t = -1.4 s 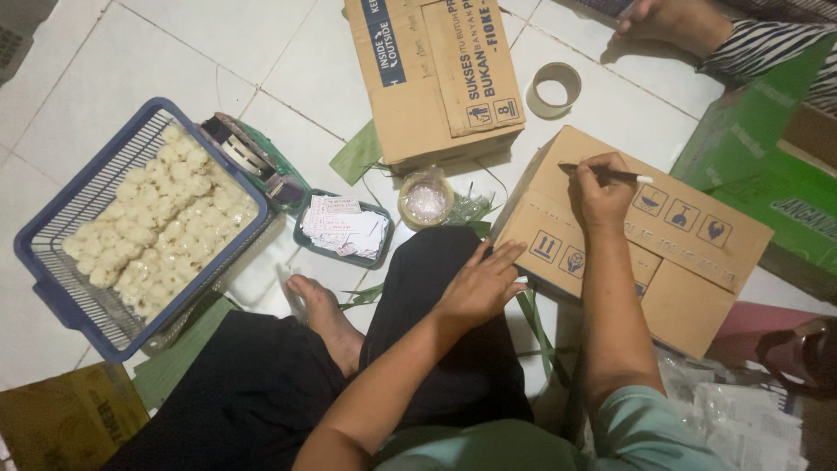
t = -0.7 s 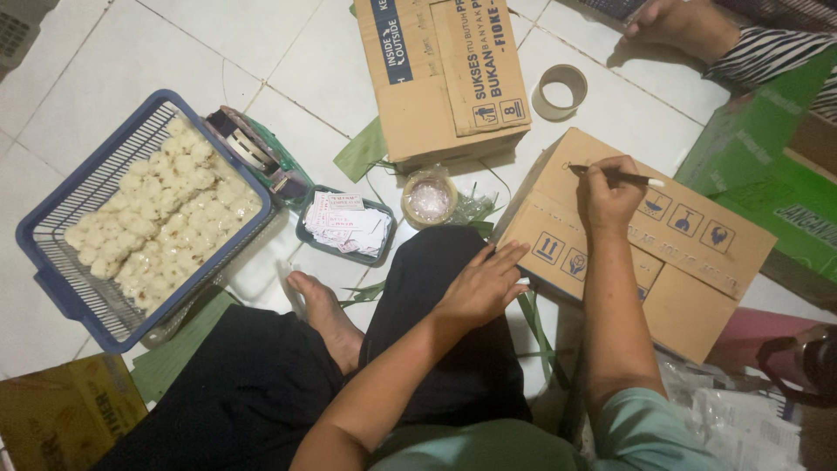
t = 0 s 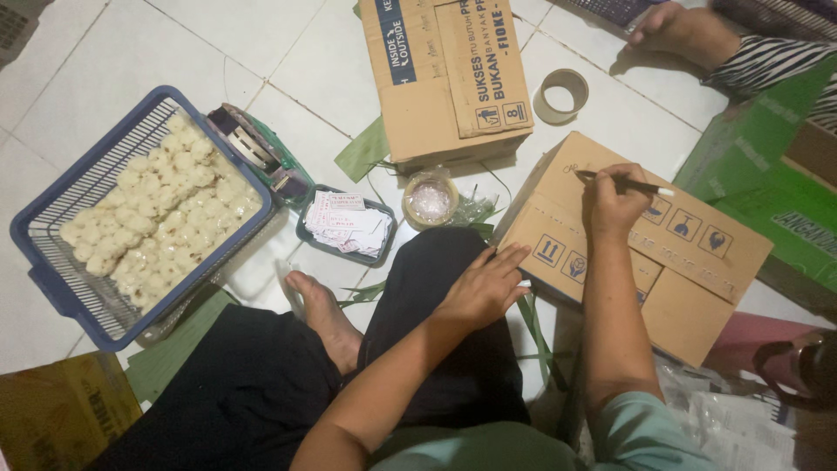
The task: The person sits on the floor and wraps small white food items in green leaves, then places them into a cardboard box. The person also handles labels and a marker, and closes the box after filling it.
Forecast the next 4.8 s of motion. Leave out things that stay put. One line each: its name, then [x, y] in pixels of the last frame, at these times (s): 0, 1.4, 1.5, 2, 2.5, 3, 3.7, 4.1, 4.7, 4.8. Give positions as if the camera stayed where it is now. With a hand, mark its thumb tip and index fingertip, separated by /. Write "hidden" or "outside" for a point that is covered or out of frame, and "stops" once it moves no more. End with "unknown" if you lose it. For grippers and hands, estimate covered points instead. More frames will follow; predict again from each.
black marker pen: [625, 183] [615, 156] [544, 133] [446, 92] [448, 93] [447, 94] [461, 95] [455, 105] stops
left hand: [526, 292]/[515, 283] [531, 293]/[520, 281] [530, 296]/[519, 284] [441, 200]/[432, 187] [435, 179]/[425, 171] [436, 178]/[427, 177] stops
right hand: [601, 175]/[604, 176] [594, 150]/[602, 147] [530, 133]/[537, 127] [433, 95]/[437, 95] [437, 95]/[442, 98] [438, 95]/[441, 99] [447, 96]/[451, 100] [444, 107]/[447, 109] [449, 107]/[452, 110] [451, 107]/[452, 109]

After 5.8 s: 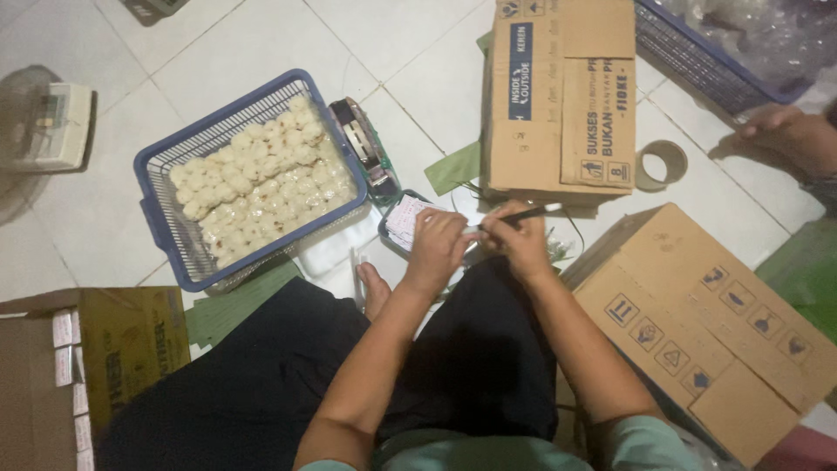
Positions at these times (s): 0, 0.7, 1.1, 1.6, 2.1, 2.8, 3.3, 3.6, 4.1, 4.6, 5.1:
black marker pen: [518, 217] hidden hidden hidden hidden [445, 237] stops
cardboard box with blue SUKSES print: [562, 92] [561, 104] [563, 112] [555, 107] [586, 96] [685, 316] [707, 337] [702, 338] [694, 327] [682, 326] [697, 339]
left hand: [472, 237]/[463, 228] [465, 154]/[456, 154] [473, 114]/[487, 145] [469, 99]/[504, 107] [491, 86]/[514, 94] [556, 321]/[579, 314] [571, 337]/[555, 307] [585, 224]/[559, 163] [578, 188]/[575, 195] [563, 202]/[565, 210] [533, 234]/[550, 236]
right hand: [489, 223]/[492, 222] [639, 125]/[609, 140] [638, 94]/[596, 97] [583, 101]/[570, 101] [613, 102]/[595, 104] [753, 270]/[725, 272] outside outside [805, 456]/[795, 421] outside/[722, 433] outside/[776, 437]

